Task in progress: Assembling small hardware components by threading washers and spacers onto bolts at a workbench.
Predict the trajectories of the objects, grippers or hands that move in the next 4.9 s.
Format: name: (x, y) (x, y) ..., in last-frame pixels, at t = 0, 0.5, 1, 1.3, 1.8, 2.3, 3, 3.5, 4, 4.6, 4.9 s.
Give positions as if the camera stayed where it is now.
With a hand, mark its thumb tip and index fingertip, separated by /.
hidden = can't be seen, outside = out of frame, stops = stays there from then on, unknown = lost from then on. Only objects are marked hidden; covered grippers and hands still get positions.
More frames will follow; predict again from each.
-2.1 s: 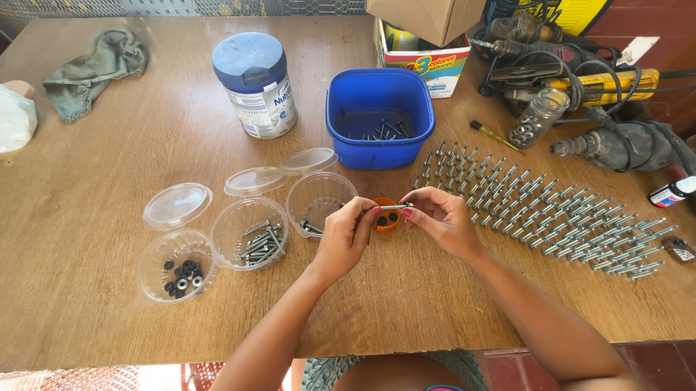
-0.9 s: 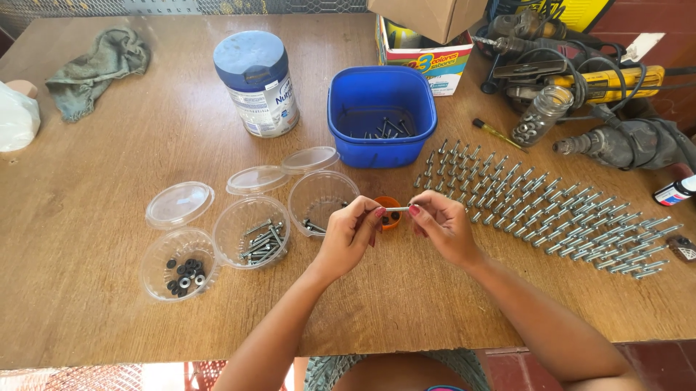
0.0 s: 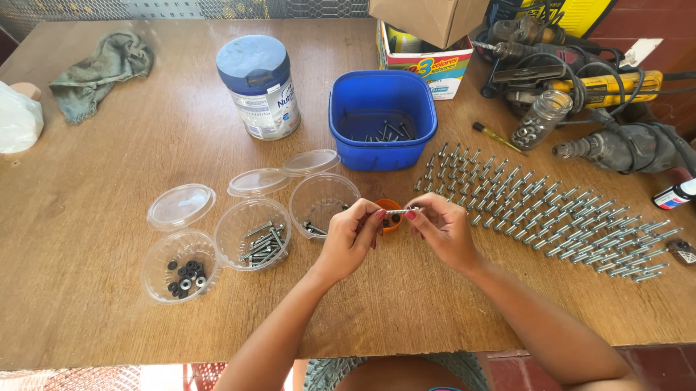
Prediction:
right hand: (409, 212)/(404, 213) (405, 216)/(403, 210) (403, 217)/(408, 195) (406, 217)/(403, 204) (409, 213)/(400, 207) (406, 215)/(405, 212) (401, 223)/(404, 207) (414, 207)/(408, 236) (400, 227)/(402, 213) (400, 226)/(408, 197) (405, 219)/(404, 214)

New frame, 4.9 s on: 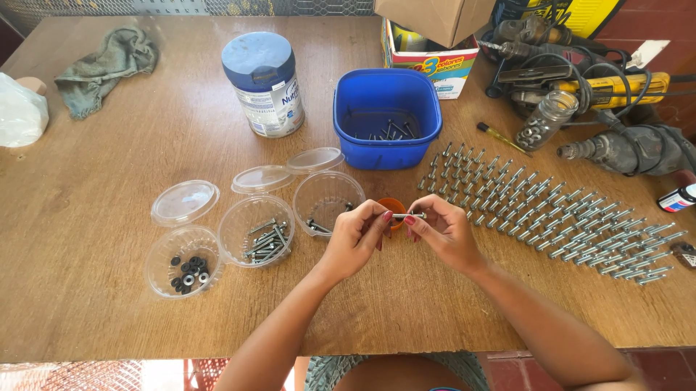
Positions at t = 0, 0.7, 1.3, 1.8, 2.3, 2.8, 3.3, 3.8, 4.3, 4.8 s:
silver bolt: (406, 215) (403, 216) (405, 216) (404, 214) (406, 221) (394, 209) (389, 221) stops
black rubber washer: hidden hidden hidden (411, 214) (407, 212) (403, 210) (397, 220) stops
left hand: (386, 214)/(392, 222) (388, 216)/(393, 223) (388, 216)/(394, 223) (386, 214)/(392, 221) (393, 221)/(399, 230) (402, 228)/(388, 205) (402, 229)/(400, 214) (401, 228)/(401, 213) (400, 227)/(403, 215) (400, 225)/(400, 210)
right hand: (409, 218)/(408, 213) (410, 215)/(404, 219) (407, 218)/(405, 216) (404, 222)/(409, 201) (414, 211)/(413, 239) (417, 208)/(408, 223) (411, 218)/(401, 222) (408, 215)/(402, 220) (416, 207)/(407, 224) (407, 219)/(404, 212)

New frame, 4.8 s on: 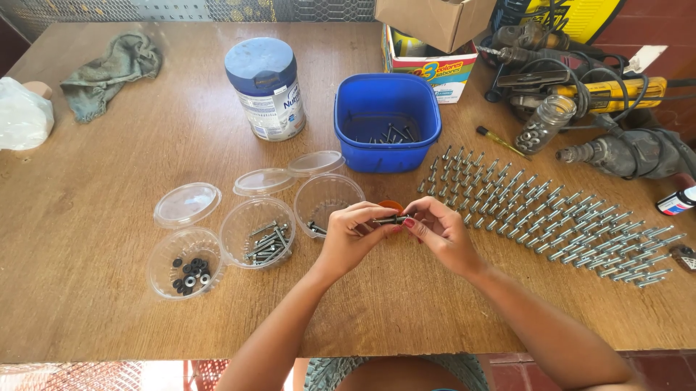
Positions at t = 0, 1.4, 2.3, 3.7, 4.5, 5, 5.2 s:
right hand: (407, 220)/(403, 214) (414, 206)/(407, 237) (412, 205)/(403, 229) (410, 218)/(408, 208) (412, 209)/(406, 215) (417, 202)/(406, 220) (411, 207)/(405, 230)

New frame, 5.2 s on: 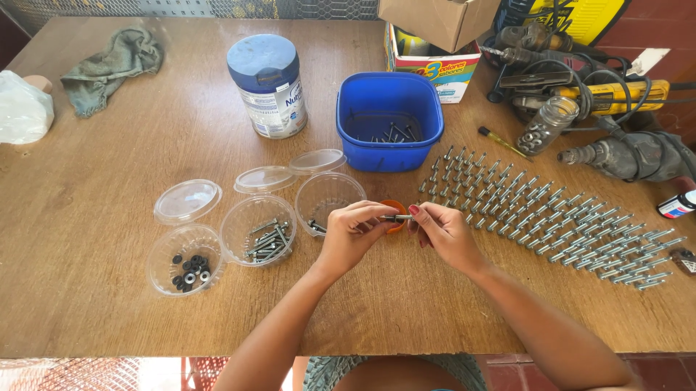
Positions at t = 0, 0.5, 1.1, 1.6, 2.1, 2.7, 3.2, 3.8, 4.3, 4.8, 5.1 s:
right hand: (413, 206)/(407, 229) (408, 214)/(409, 202) (410, 212)/(407, 207) (416, 205)/(413, 237) (415, 213)/(413, 207) (416, 204)/(410, 234) (409, 217)/(411, 207) (415, 208)/(412, 234) (410, 219)/(410, 214) (413, 208)/(410, 232) (406, 219)/(406, 212)

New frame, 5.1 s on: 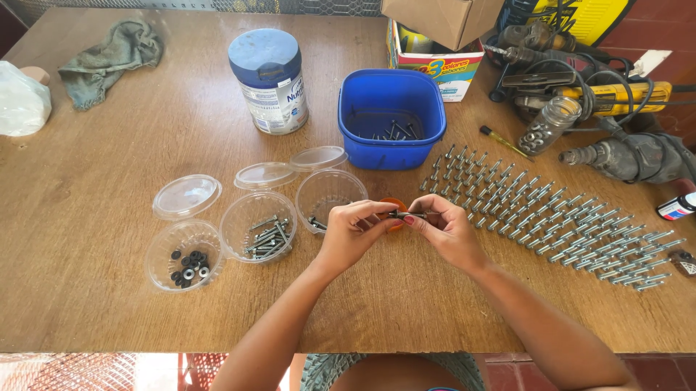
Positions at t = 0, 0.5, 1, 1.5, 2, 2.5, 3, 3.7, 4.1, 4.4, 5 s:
silver bolt: (408, 214) (404, 216) (410, 213) (413, 205) (395, 216) (340, 217) (236, 220) hidden hidden hidden hidden
black rubber washer: (394, 214) (395, 214) (390, 212) (382, 203) (359, 222) (173, 264) hidden hidden hidden hidden hidden
left hand: (396, 220)/(399, 208) (397, 220)/(400, 208) (394, 217)/(395, 205) (387, 210)/(385, 196) (361, 229)/(359, 216) (184, 265)/(170, 257) (179, 259)/(169, 256) (245, 235)/(240, 226) (377, 157)/(376, 142) (370, 158)/(363, 152) (351, 205)/(346, 197)
right hand: (407, 217)/(408, 211) (412, 214)/(399, 217) (405, 218)/(407, 211) (408, 206)/(409, 199) (397, 220)/(398, 210) (337, 221)/(336, 214) (242, 225)/(227, 213) (350, 186)/(340, 179) (437, 190)/(434, 182) (455, 194)/(454, 188) (440, 198)/(438, 192)

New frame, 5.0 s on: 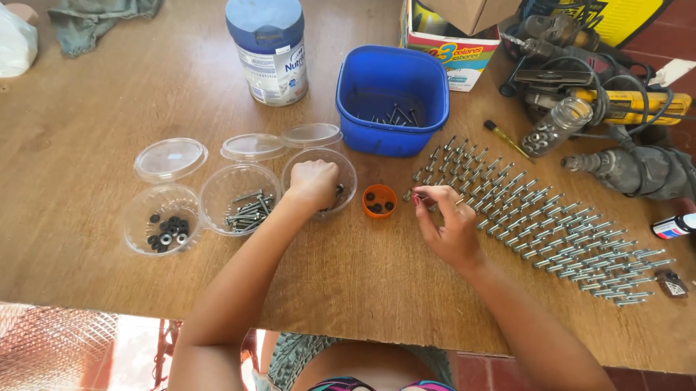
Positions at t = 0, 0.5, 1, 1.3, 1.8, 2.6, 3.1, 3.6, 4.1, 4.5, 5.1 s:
silver bolt with black washer: (335, 194) (377, 180) (392, 204) (401, 200) (398, 201) (400, 202) (400, 208) (402, 205) (401, 204) (400, 202) (400, 210)
left hand: (329, 194)/(326, 184) (362, 185)/(371, 182) (381, 205)/(382, 192) (380, 202)/(382, 199) (379, 203)/(381, 202) (381, 205)/(383, 202) (384, 208)/(386, 206) (383, 207)/(385, 204) (383, 206)/(384, 204) (382, 205)/(383, 202) (384, 210)/(386, 207)
right hand: (417, 199)/(416, 193) (415, 201)/(417, 190) (399, 213)/(401, 199) (405, 206)/(405, 194) (404, 209)/(407, 191) (405, 211)/(408, 195) (413, 200)/(404, 215) (408, 209)/(407, 200) (405, 209)/(404, 199) (406, 209)/(407, 194) (413, 202)/(404, 230)

